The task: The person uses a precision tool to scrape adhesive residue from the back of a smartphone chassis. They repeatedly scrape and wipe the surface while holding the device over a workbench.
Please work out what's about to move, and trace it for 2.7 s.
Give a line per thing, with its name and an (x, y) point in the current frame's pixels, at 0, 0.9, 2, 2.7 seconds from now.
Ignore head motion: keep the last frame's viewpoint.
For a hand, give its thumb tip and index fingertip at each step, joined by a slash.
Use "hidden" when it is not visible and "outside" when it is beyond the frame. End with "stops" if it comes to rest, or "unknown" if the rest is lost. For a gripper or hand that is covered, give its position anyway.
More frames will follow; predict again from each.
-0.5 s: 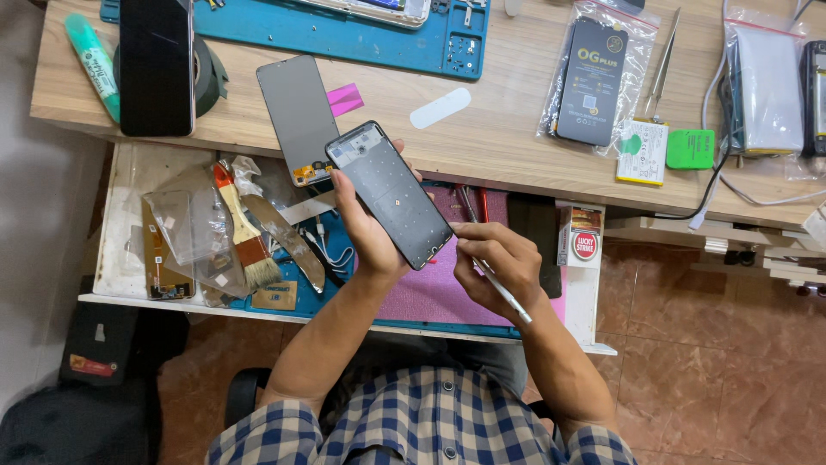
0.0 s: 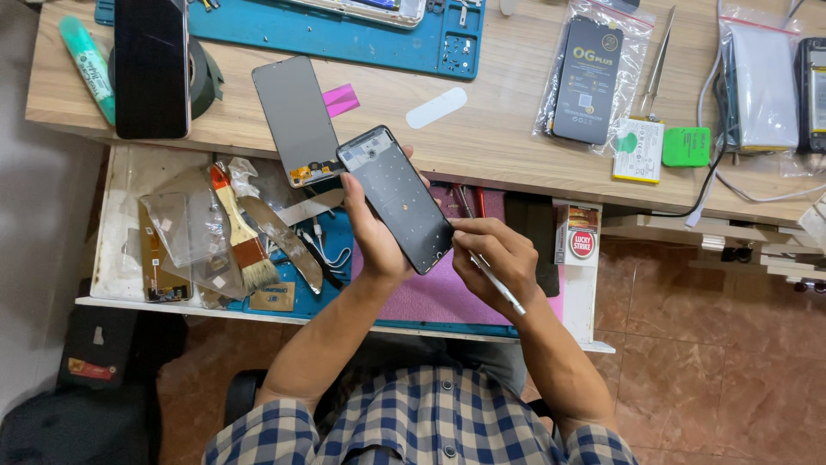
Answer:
black smartphone chassis: (396, 199) (417, 210) (442, 225) (461, 238)
silver precision knife: (496, 282) (498, 276) (512, 267) (528, 256)
left hand: (341, 184)/(407, 158) (370, 191)/(434, 168) (404, 205)/(461, 184) (429, 210)/(484, 199)
right hand: (455, 245)/(455, 249) (463, 236)/(460, 242) (473, 224)/(474, 226) (489, 212)/(494, 216)

